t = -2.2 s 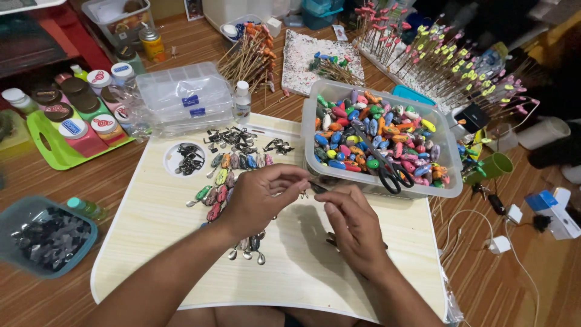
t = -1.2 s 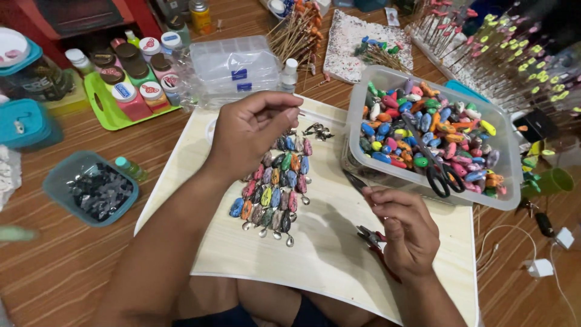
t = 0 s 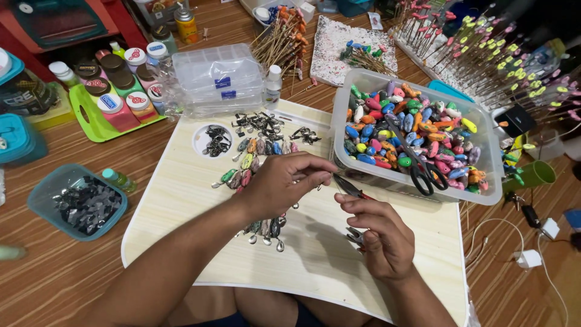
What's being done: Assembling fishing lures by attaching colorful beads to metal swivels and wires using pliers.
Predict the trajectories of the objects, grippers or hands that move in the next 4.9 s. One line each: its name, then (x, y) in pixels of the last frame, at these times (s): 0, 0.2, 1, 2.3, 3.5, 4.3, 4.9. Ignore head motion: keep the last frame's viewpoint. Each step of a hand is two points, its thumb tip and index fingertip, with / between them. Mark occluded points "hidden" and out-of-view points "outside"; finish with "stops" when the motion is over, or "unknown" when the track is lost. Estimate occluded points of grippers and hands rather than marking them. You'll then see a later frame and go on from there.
black-handled scissors: (413, 160) (413, 160) (413, 160) (413, 160) (416, 159) (334, 192) (334, 193)
wire with metal swivel and spinner: (321, 184) (321, 184) (347, 200) (348, 201) (323, 189) stops
left hand: (325, 178)/(333, 173) (325, 177)/(333, 173) (336, 205)/(343, 171) (341, 210)/(339, 202) (354, 147)/(367, 128) (296, 139)/(310, 126) (296, 140)/(310, 125)
right hand: (368, 235)/(349, 224) (366, 234)/(347, 225) (352, 207)/(354, 195) (353, 210)/(353, 198) (423, 177)/(431, 173) (329, 219)/(332, 221) (333, 223)/(334, 227)

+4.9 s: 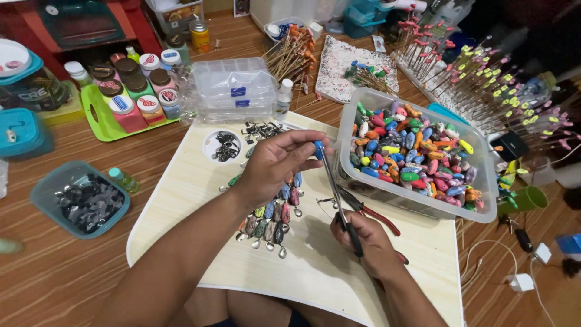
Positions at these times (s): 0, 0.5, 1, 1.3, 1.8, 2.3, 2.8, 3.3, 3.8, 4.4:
right hand: (337, 234)/(337, 238) (340, 234)/(337, 239) (338, 232)/(345, 244) (338, 237)/(338, 240) (338, 236)/(344, 243) (343, 236)/(344, 240) (344, 235)/(348, 241) (345, 232)/(348, 242) stops

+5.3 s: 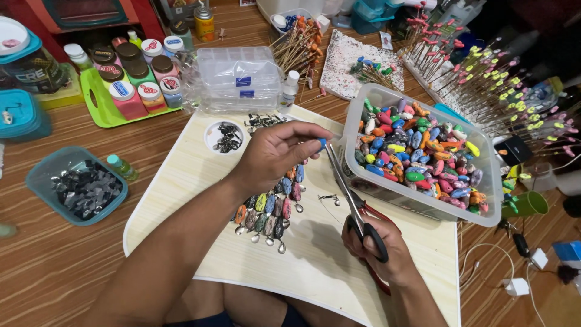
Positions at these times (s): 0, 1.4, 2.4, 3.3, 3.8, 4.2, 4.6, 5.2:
black-handled scissors: (352, 205) (357, 203) (356, 203) (386, 189) (386, 186) (404, 172) (420, 169) (422, 173)
blue lure bead: hidden (337, 173) (334, 184) (340, 169) (340, 167) (343, 172) (343, 179) (342, 188)
wire with metal swivel and spinner: (328, 198) (328, 198) (328, 198) (328, 198) (328, 198) (328, 198) (328, 198) (346, 201)
left hand: (316, 151)/(327, 137) (327, 184)/(332, 169) (327, 185)/(332, 169) (342, 180)/(342, 166) (343, 177)/(343, 161) (341, 177)/(343, 168) (336, 192)/(336, 190) (337, 192)/(331, 198)
right hand: (367, 240)/(358, 250) (357, 232)/(378, 219) (355, 232)/(381, 231) (377, 217)/(394, 219) (377, 212)/(393, 212) (398, 199)/(417, 195) (420, 196)/(436, 194) (417, 193)/(428, 195)

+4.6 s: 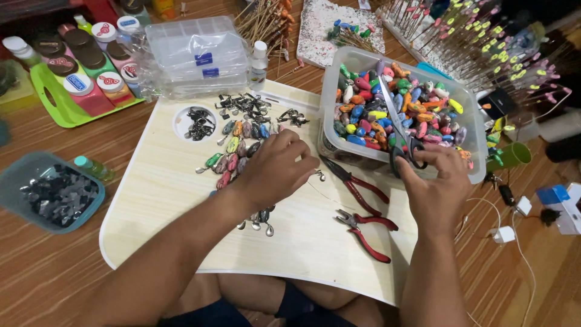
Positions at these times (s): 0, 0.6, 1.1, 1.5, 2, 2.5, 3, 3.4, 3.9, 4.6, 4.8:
black-handled scissors: (399, 132) (399, 136) (394, 135) (422, 231) (422, 231) (422, 231) (381, 180) (358, 152) (365, 156) (410, 135) (384, 107)
blue lure bead: (315, 152) (317, 161) (318, 168) (319, 169) (321, 170) (322, 170) (293, 170) (259, 164) (261, 157) (286, 155) (292, 155)
wire with metal swivel and spinner: (319, 174) (327, 175) (346, 174) (345, 173) (345, 172) (349, 172) (326, 172) (296, 162) (294, 160) (312, 166) (321, 163)
left hand: (313, 166)/(312, 165) (315, 166)/(309, 173) (330, 173)/(332, 169) (331, 171)/(335, 166) (331, 171)/(335, 166) (332, 176)/(336, 167) (308, 169)/(312, 164) (274, 162)/(278, 155) (277, 157)/(279, 150) (298, 159)/(301, 152) (307, 157)/(310, 149)
right hand: (400, 160)/(416, 156) (396, 158)/(408, 158) (409, 154)/(404, 156) (331, 186)/(341, 167) (347, 176)/(357, 160) (348, 178)/(349, 178) (359, 160)/(356, 152) (361, 163)/(359, 153) (364, 170)/(363, 161) (371, 188)/(352, 182) (354, 161)/(347, 170)

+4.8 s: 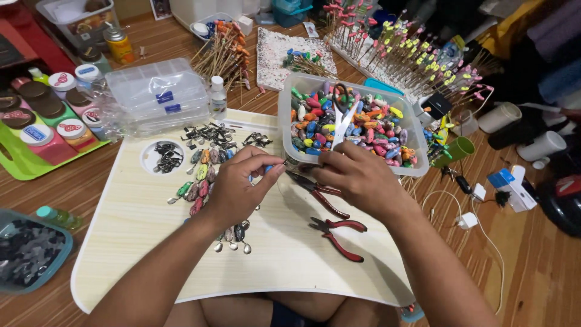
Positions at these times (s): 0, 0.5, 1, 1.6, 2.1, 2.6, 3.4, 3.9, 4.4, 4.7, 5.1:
blue lure bead: (269, 168) (277, 170) (285, 172) (275, 176) (283, 190) (287, 162) (287, 158) (282, 156) (292, 169) stops
wire with metal swivel and spinner: (287, 166) (300, 168) (304, 171) (291, 165) (314, 181) (309, 166) (299, 172) (294, 173) (297, 181) (298, 181) hidden
left hand: (282, 168)/(284, 161) (292, 171)/(297, 165) (296, 174)/(299, 172) (285, 158)/(295, 157) (297, 177)/(296, 169) (279, 152)/(285, 142) (275, 156)/(288, 142) (269, 151)/(284, 140) (280, 165)/(293, 155) stops
right hand: (322, 167)/(318, 176) (306, 178)/(310, 161) (314, 172)/(315, 166) (295, 194)/(304, 177) (343, 179)/(337, 169) (327, 166)/(317, 161) (307, 178)/(305, 168) (301, 180)/(303, 170) (297, 182)/(302, 175) stops

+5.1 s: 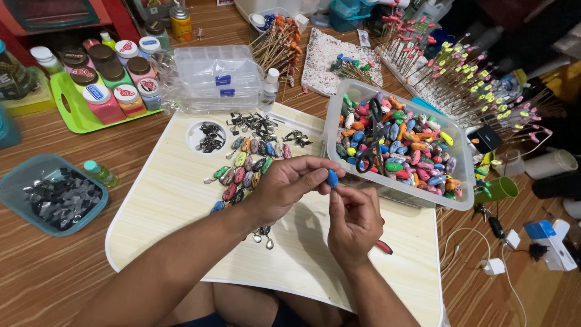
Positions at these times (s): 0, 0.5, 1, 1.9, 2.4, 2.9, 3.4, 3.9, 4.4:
blue lure bead: (332, 178) (333, 180) (334, 180) (333, 192) (321, 170) (324, 180) (329, 180) (334, 185) (327, 174)
wire with metal swivel and spinner: hidden hidden hidden (321, 215) (320, 188) (319, 201) (317, 215) (321, 217) (323, 216)
left hand: (323, 172)/(337, 164) (324, 173)/(337, 165) (323, 172)/(337, 166) (325, 192)/(330, 190) (316, 165)/(326, 156) (332, 191)/(321, 170) (333, 191)/(325, 175) (329, 186)/(339, 178) (319, 176)/(328, 168)
right hand: (333, 191)/(339, 186) (335, 192)/(338, 187) (335, 193)/(338, 189) (332, 202)/(334, 199) (322, 197)/(323, 190) (319, 200)/(322, 196) (322, 195)/(325, 190) (332, 194)/(333, 190) (332, 199)/(332, 185)

